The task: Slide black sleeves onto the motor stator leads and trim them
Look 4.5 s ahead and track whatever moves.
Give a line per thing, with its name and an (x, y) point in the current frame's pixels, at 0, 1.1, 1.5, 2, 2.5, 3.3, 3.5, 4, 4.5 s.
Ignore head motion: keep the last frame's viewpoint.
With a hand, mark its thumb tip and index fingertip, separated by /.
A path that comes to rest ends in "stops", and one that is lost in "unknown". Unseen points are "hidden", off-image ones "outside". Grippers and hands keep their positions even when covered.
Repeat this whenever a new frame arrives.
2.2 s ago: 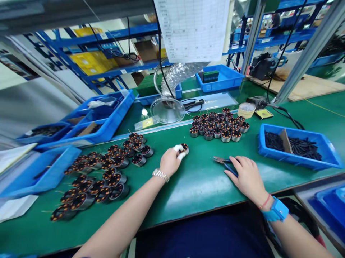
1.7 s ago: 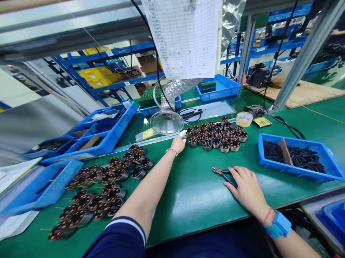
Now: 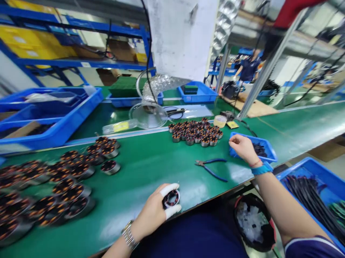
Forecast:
copper-wound motor stator: (171, 199) (171, 200) (171, 200) (171, 200) (171, 200) (171, 199) (171, 200) (171, 200) (166, 212)
short black sleeves: (231, 142) (183, 186) (182, 185) (180, 186) (180, 186) (179, 186) (179, 186) (178, 189) hidden
left hand: (179, 205)/(179, 188) (180, 209)/(180, 186) (181, 209)/(181, 186) (180, 209)/(181, 185) (180, 209)/(181, 187) (180, 209)/(180, 187) (180, 209)/(176, 185) (178, 208)/(174, 188) (161, 212)/(176, 199)
right hand: (229, 143)/(227, 144) (184, 189)/(181, 193) (182, 178)/(183, 181) (180, 180)/(181, 182) (178, 184)/(178, 185) (179, 190)/(178, 193) (179, 184)/(177, 187) (175, 186)/(180, 190) (180, 199)/(176, 201)

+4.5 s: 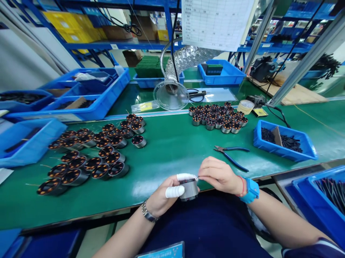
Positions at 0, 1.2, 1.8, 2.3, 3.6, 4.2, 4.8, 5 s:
copper-wound motor stator: (189, 189) (187, 175) (189, 174) (190, 173) stops
left hand: (185, 188)/(197, 179) (192, 185)/(192, 163) (178, 176)/(182, 174) (175, 167)/(179, 170) (185, 185)/(185, 181) (166, 163)/(164, 163) (175, 164)/(173, 163) (192, 184)/(186, 165)
right hand: (202, 180)/(198, 182) (202, 184)/(196, 170) (188, 183)/(186, 167) (187, 182)/(190, 168) (190, 182)/(190, 166) (188, 179)/(195, 173) (187, 179)/(195, 171) (189, 182)/(195, 173)

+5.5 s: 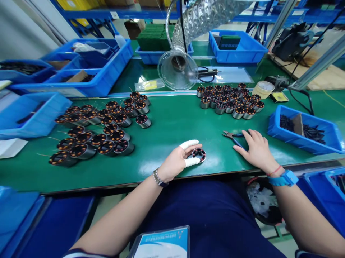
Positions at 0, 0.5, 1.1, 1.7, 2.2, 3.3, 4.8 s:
blue-handled cutting pliers: (236, 139) (226, 149) (220, 147) (220, 147) (220, 147) (216, 149) (210, 153)
left hand: (202, 160)/(200, 143) (205, 144)/(204, 142) (205, 143)/(207, 144) (205, 143)/(207, 143) (200, 144)/(198, 141) (201, 145)/(200, 144) (196, 150)/(196, 149)
right hand: (236, 145)/(243, 131) (229, 157)/(229, 143) (222, 155)/(221, 142) (222, 156)/(221, 143) (224, 155)/(223, 142) (218, 158)/(218, 146) (213, 161)/(212, 150)

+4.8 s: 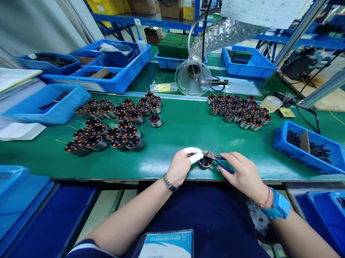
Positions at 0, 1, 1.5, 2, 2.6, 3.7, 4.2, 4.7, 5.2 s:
copper-wound motor stator: (205, 161) (250, 133) (270, 124) (268, 116) stops
copper-wound motor stator: (155, 120) (155, 120) (155, 120) (170, 127) (202, 164) stops
blue-handled cutting pliers: (219, 160) (242, 151) stops
short black sleeves: hidden hidden hidden hidden (292, 136) (218, 152) (220, 150) stops
left hand: (205, 154)/(204, 154) (177, 140)/(167, 130) (173, 136)/(160, 126) (177, 134)/(175, 126) (205, 172)/(203, 153) (207, 174)/(209, 153) stops
right hand: (220, 168)/(220, 156) (250, 138)/(250, 136) (265, 133)/(268, 124) (298, 132)/(296, 136) (293, 137)/(293, 138) (213, 152)/(211, 155) stops

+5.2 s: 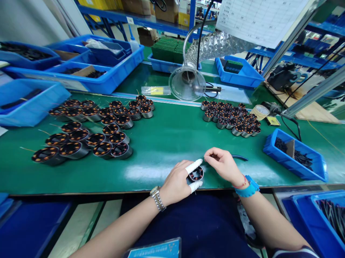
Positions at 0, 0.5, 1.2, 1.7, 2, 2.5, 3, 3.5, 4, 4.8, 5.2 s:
blue-handled cutting pliers: (234, 158) (234, 158) (234, 158) (234, 158) (234, 158) (234, 158) (222, 159) (212, 166) (213, 167) (221, 158) (232, 154)
left hand: (200, 183)/(204, 161) (200, 183)/(203, 161) (200, 183)/(204, 161) (200, 182)/(203, 161) (200, 182)/(203, 162) (199, 192)/(201, 160) (206, 164)/(205, 164) (203, 163)/(204, 162) (203, 164)/(204, 162) (205, 163)/(204, 162) (205, 161)/(204, 162)
right hand: (206, 158)/(205, 161) (205, 156)/(204, 160) (205, 157)/(205, 161) (205, 158)/(205, 162) (206, 160)/(205, 163) (208, 155)/(207, 158) (218, 165)/(223, 151) (214, 173)/(213, 164) (213, 174)/(213, 163) (219, 164)/(219, 155) (208, 159)/(205, 157)

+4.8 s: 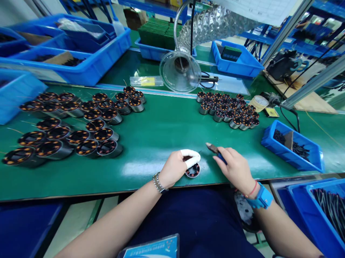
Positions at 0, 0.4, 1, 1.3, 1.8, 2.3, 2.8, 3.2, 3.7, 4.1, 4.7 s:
blue-handled cutting pliers: (218, 153) (230, 148) stops
left hand: (201, 159)/(201, 158) (201, 157)/(200, 158) (200, 157)/(199, 149) (200, 159)/(200, 153) (200, 159)/(201, 158) (199, 158)/(201, 159) (199, 159)/(200, 159) (200, 160)/(200, 158) (197, 165)/(199, 159) stops
right hand: (216, 158)/(216, 150) (205, 154)/(202, 152) (207, 148)/(203, 147) (203, 149)/(202, 150) (201, 151)/(200, 152) (201, 152)/(200, 153) (201, 152)/(201, 156) (199, 154)/(200, 159) (199, 157)/(196, 158) stops

